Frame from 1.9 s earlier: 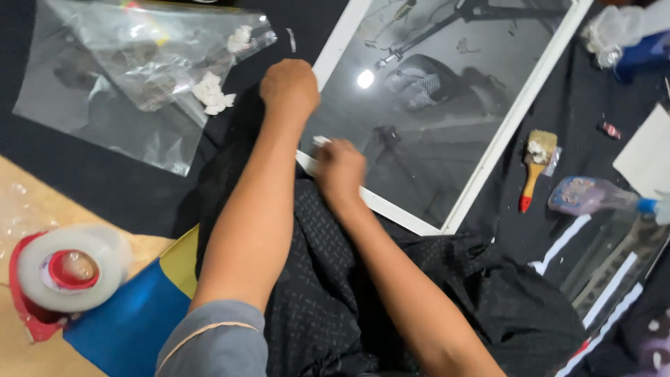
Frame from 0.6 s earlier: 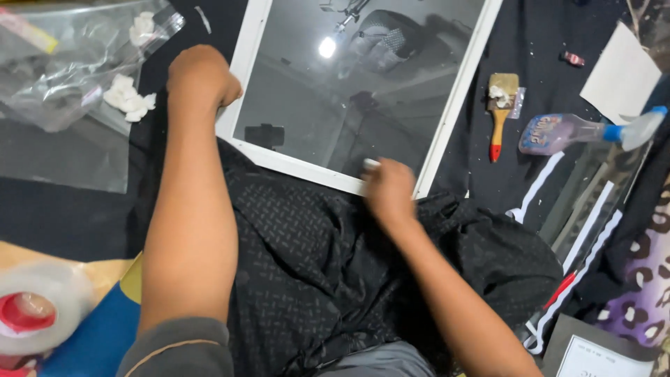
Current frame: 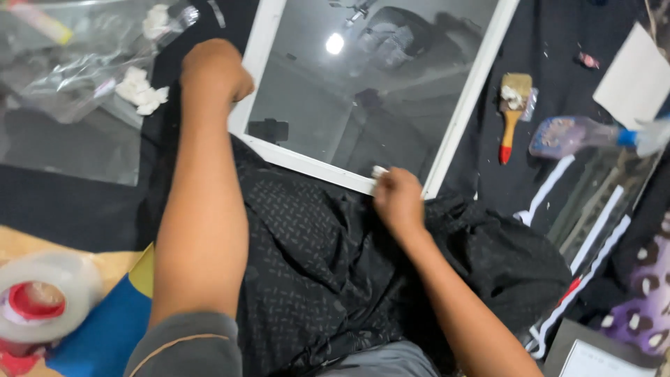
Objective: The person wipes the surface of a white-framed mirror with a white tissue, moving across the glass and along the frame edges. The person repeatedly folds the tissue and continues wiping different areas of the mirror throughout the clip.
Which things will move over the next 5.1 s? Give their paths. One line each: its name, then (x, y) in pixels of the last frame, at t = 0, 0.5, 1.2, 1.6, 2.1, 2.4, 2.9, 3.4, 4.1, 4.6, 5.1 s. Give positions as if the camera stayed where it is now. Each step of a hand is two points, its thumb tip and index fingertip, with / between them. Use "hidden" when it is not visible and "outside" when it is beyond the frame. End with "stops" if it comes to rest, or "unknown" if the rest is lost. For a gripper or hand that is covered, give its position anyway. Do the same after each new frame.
crumpled white tissue: (379, 172) (253, 119) (282, 90) (420, 136) (431, 131) (437, 128) (436, 103) (434, 77) (462, 73) outside outside
left hand: (237, 86)/(228, 80) (229, 90)/(227, 87) (265, 44)/(243, 31) (263, 44)/(241, 31) (261, 38)/(243, 24) (264, 43)/(254, 24) (261, 41)/(252, 28) (270, 38)/(254, 25) (262, 36)/(252, 30) stops
right hand: (385, 184)/(385, 189) (261, 132)/(259, 134) (281, 112)/(280, 108) (423, 148)/(425, 151) (260, 79)/(272, 68) (438, 137)/(436, 141) (275, 43)/(283, 46) (441, 86)/(435, 91) (465, 77)/(469, 79) outside (421, 3)/(419, 6)

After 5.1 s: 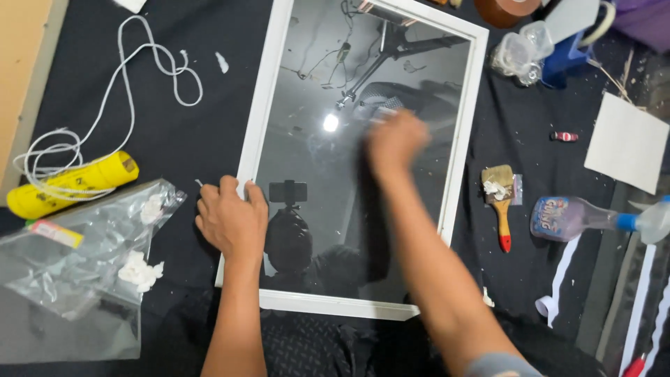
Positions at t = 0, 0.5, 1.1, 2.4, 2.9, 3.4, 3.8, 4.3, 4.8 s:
crumpled white tissue: (383, 113) (393, 105) (288, 63) (433, 54) (400, 34) (388, 12) outside (293, 26) (280, 79)
left hand: (247, 188)/(236, 189) (253, 190)/(235, 192) (256, 183)/(238, 168) (258, 183)/(243, 165) (254, 184)/(240, 168) (257, 182)/(243, 166) (257, 182)/(245, 163) (251, 180)/(242, 163) (254, 182)/(238, 164)
right hand: (390, 123)/(388, 126) (399, 114)/(399, 116) (294, 76)/(296, 77) (436, 69)/(440, 64) (403, 53)/(405, 44) (394, 22)/(394, 27) outside (296, 23)/(290, 23) (283, 75)/(283, 69)

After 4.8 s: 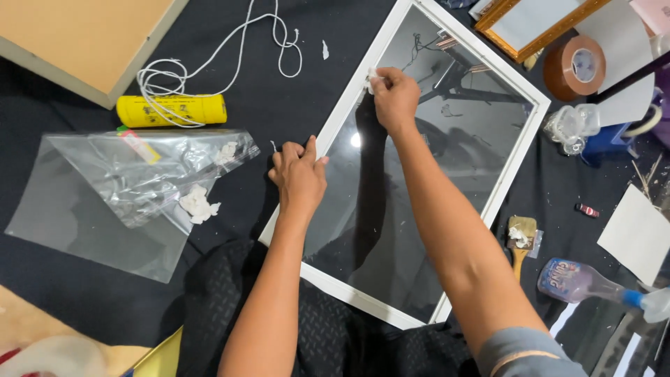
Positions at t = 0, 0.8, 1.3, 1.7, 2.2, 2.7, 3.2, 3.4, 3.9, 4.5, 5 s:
crumpled white tissue: (373, 81) (333, 156) (315, 207) (298, 254) (359, 297) (396, 317) (439, 307) (449, 293) (470, 237) (496, 162) (505, 100)
left hand: (323, 160)/(313, 140) (303, 171)/(311, 137) (299, 170)/(315, 142) (316, 167)/(314, 142) (320, 171)/(315, 143) (323, 173)/(317, 156) (321, 168)/(317, 144) (315, 170)/(317, 146) (315, 176)/(315, 150) stops
right hand: (378, 77)/(377, 73) (335, 158)/(334, 153) (293, 238)/(287, 240) (304, 247)/(292, 248) (371, 294)/(361, 300) (404, 317)/(397, 318) (444, 310)/(449, 318) (453, 298)/(458, 305) (476, 241)/(480, 243) (498, 170)/(501, 171) (506, 108)/(506, 110)

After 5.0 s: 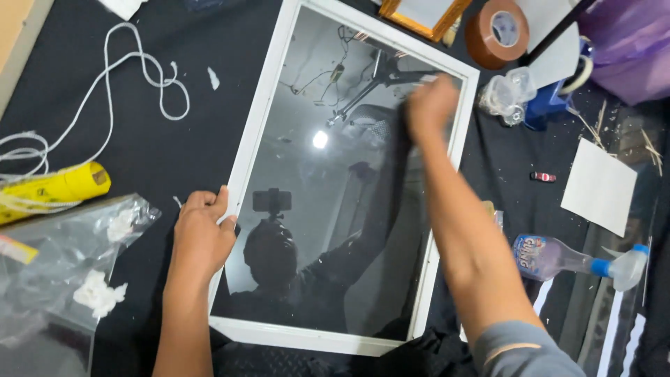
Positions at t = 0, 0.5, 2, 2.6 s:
crumpled white tissue: (429, 80) (411, 249) (518, 206) (518, 206)
left hand: (231, 221)/(225, 193) (224, 214)/(206, 192) outside (106, 308)/(107, 289)
right hand: (429, 90)/(429, 92) (416, 252)/(410, 246) (425, 326)/(434, 304) (421, 318)/(424, 307)

